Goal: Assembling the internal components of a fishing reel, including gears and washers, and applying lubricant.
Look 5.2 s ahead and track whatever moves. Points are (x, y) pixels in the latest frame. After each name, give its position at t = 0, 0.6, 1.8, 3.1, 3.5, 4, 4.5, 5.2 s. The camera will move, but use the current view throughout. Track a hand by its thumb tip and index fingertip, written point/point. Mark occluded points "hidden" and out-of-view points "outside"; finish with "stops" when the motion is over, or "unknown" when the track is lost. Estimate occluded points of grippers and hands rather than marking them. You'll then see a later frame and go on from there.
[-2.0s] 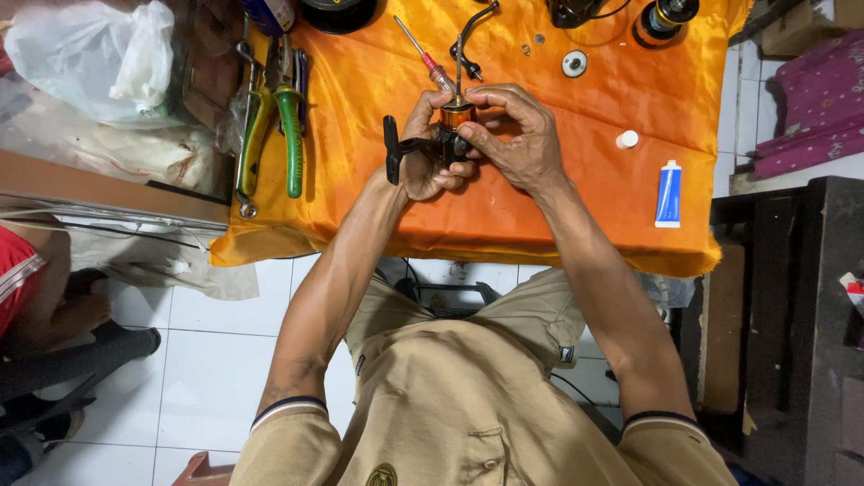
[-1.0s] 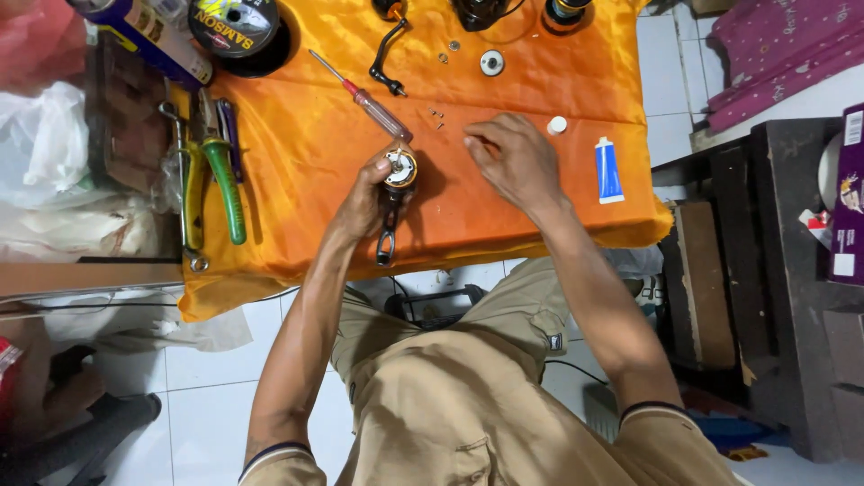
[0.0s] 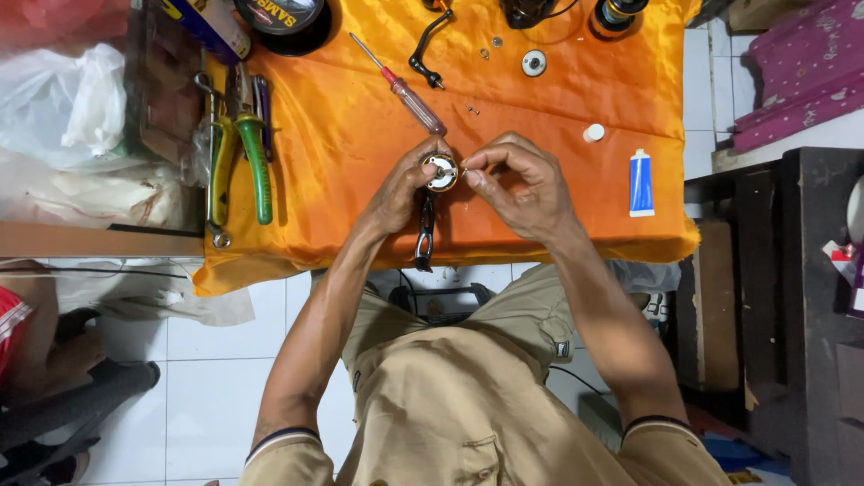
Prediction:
black and orange fishing reel body: (436, 182) (437, 182) (440, 180) (431, 174) (433, 172) (431, 176) (397, 180) (391, 182)
screwdriver with clear and red handle: (400, 86) (400, 86) (400, 86) (400, 86) (400, 86) (400, 86) (400, 87) (534, 53)
tiny metal screw: (462, 167) (455, 170) (451, 169) (448, 154) (451, 155) hidden hidden hidden
left hand: (436, 167)/(454, 164) (437, 166)/(455, 164) (446, 162)/(457, 169) (430, 143)/(454, 175) (433, 142)/(451, 173) (434, 149)/(463, 154) (356, 143)/(418, 171) (338, 155)/(412, 164)
right hand: (464, 174)/(467, 164) (460, 174)/(461, 165) (468, 182)/(458, 174) (465, 163)/(456, 159) (460, 166)/(457, 167) (462, 177)/(457, 162) (416, 113)/(425, 88) (561, 96)/(556, 75)

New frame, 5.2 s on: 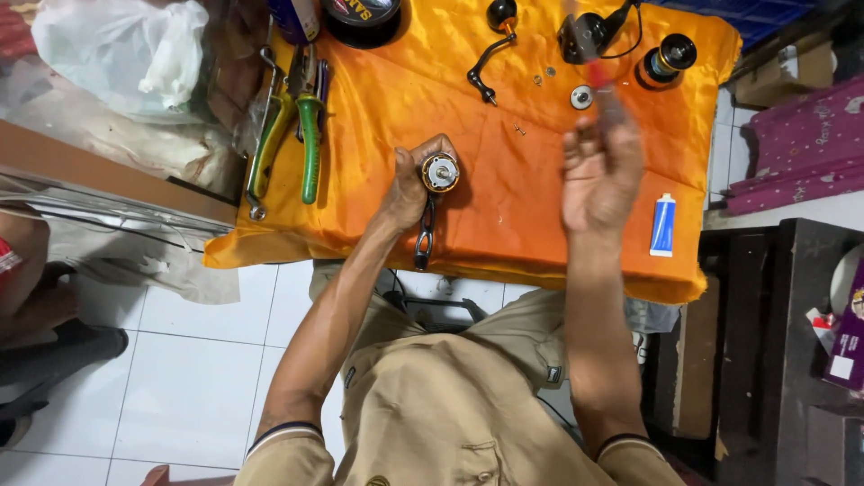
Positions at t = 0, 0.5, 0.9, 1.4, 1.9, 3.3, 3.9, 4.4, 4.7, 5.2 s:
screwdriver with clear and red handle: (602, 84) (680, 157) (585, 180) (561, 182) (547, 184) (539, 189) (550, 197) (543, 191) (543, 191) (535, 190)
left hand: (396, 147)/(457, 168) (424, 152)/(453, 180) (428, 145)/(456, 178) stops
right hand: (617, 128)/(613, 108) (721, 163)/(808, 137) (600, 196)/(689, 174) (573, 198)/(655, 174) (559, 200)/(644, 179) (533, 198)/(627, 188) (534, 202)/(647, 202) (530, 198)/(635, 194) (528, 199)/(632, 193) (519, 197)/(616, 187)

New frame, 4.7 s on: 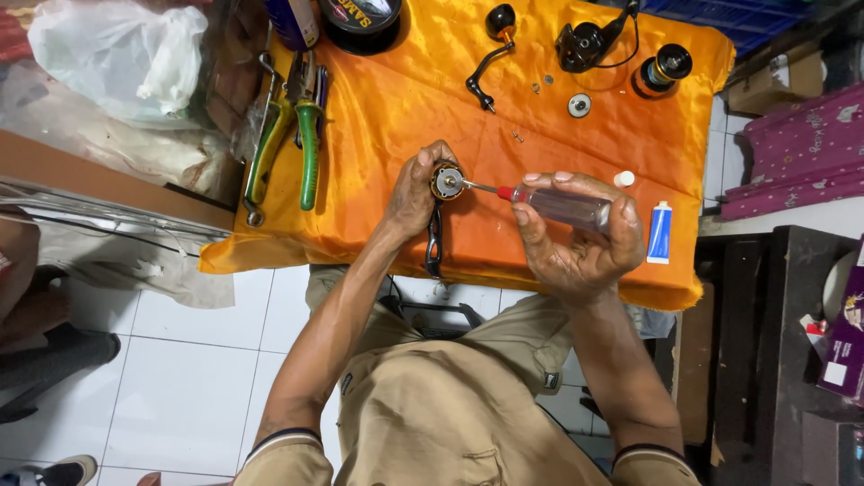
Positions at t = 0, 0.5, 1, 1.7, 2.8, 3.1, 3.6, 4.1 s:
screwdriver with clear and red handle: (539, 200) (531, 198) (516, 199) (547, 189) (482, 201) (484, 197) (549, 148) (537, 135)
left hand: (427, 148)/(455, 176) (427, 148)/(456, 176) (423, 145)/(455, 174) (421, 150)/(449, 182) (416, 147)/(464, 180) (413, 145)/(464, 181) (402, 141)/(457, 179) (397, 140)/(459, 172)
right hand: (524, 207)/(627, 202) (515, 204)/(611, 196) (537, 234)/(570, 196) (542, 191)/(672, 168) (445, 200)/(457, 178) (441, 200)/(457, 170) (538, 155)/(538, 151) (528, 143)/(529, 144)

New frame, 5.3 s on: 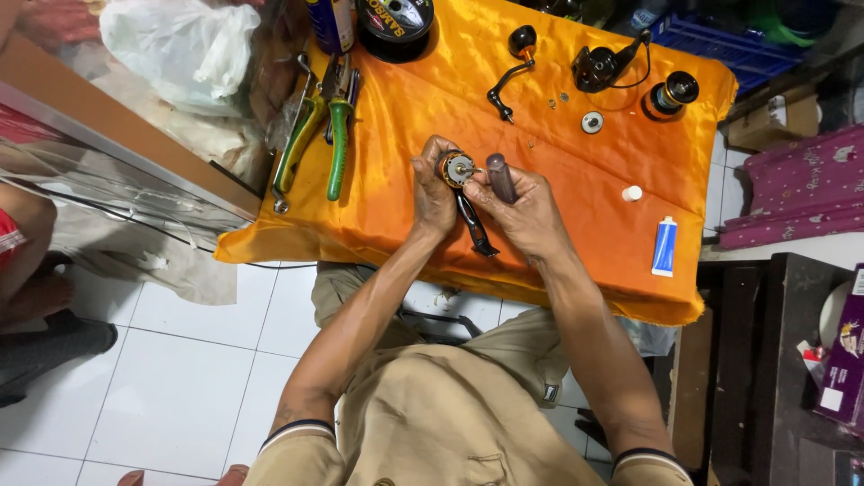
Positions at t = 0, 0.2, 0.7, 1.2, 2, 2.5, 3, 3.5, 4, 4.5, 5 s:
black and orange fishing reel body: (458, 177) (458, 176) (459, 177) (462, 178) (459, 183) (456, 190) (463, 197) (467, 195) stops
screwdriver with clear and red handle: (501, 178) (501, 178) (501, 178) (501, 175) (517, 183) (558, 149) (541, 139) (509, 155) (503, 153) (499, 152) (495, 147)
left hand: (409, 159)/(462, 158) (412, 158)/(461, 159) (418, 163)/(464, 160) (421, 163)/(463, 161) (412, 150)/(465, 168) (415, 144)/(475, 181) (444, 142)/(483, 195) (447, 128)/(489, 184) (448, 129)/(492, 184) (457, 126)/(512, 162) (453, 126)/(511, 170)
right hand: (462, 184)/(469, 182) (461, 183)/(468, 182) (463, 187)/(469, 188) (468, 187)/(480, 197) (475, 193)/(486, 180) (541, 158)/(546, 152) (534, 148)/(535, 147) (480, 181)/(479, 179) (481, 182)/(482, 179) (483, 178)/(484, 178) (480, 171)/(483, 168)

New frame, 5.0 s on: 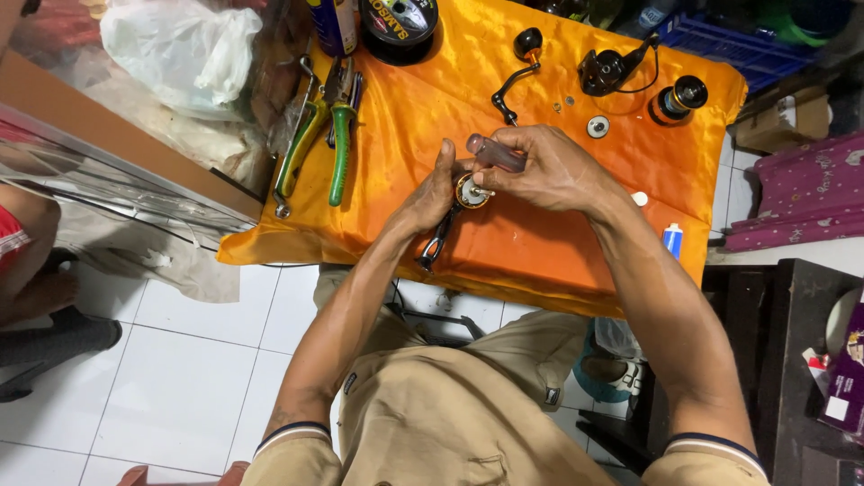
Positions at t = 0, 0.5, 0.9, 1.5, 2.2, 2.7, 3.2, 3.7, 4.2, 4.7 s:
black and orange fishing reel body: (467, 198) (471, 194) (471, 194) (469, 184) (466, 174) stops
screwdriver with clear and red handle: (497, 154) (498, 151) (496, 146) (561, 115) (540, 138) (528, 135) (525, 132) (519, 136) (515, 131) (515, 140)
left hand: (454, 133)/(513, 176) (456, 130)/(505, 171) (455, 128)/(508, 164) (440, 130)/(484, 153) (435, 124)/(437, 106) (432, 127)/(438, 106) (433, 125)/(438, 108) stops
right hand: (481, 178)/(484, 174) (482, 175)/(486, 171) (479, 169)/(488, 169) (532, 120)/(522, 100) (516, 143)/(593, 85) (507, 140)/(572, 80) (505, 137)/(565, 82) (497, 142)/(554, 84) (480, 149)/(540, 86) (521, 145)/(537, 77)

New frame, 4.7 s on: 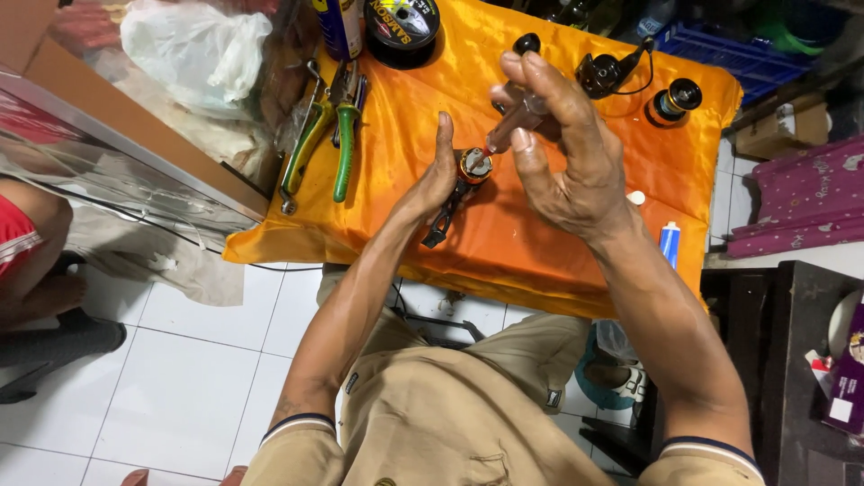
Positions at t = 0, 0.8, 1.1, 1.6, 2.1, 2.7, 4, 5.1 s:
screwdriver with clear and red handle: (513, 127) (529, 125) (532, 127) (517, 125) (526, 126) (528, 128) (548, 102) (543, 111)
left hand: (440, 124)/(444, 111) (442, 125)/(449, 112) (445, 120)/(468, 123) (443, 124)/(447, 113) stops
right hand: (519, 133)/(533, 66) (503, 131)/(530, 84) (510, 126)/(526, 88) (531, 118)/(539, 58) (491, 146)/(525, 80) (492, 139)/(520, 83) (535, 103)/(604, 18) (532, 117)/(593, 36)

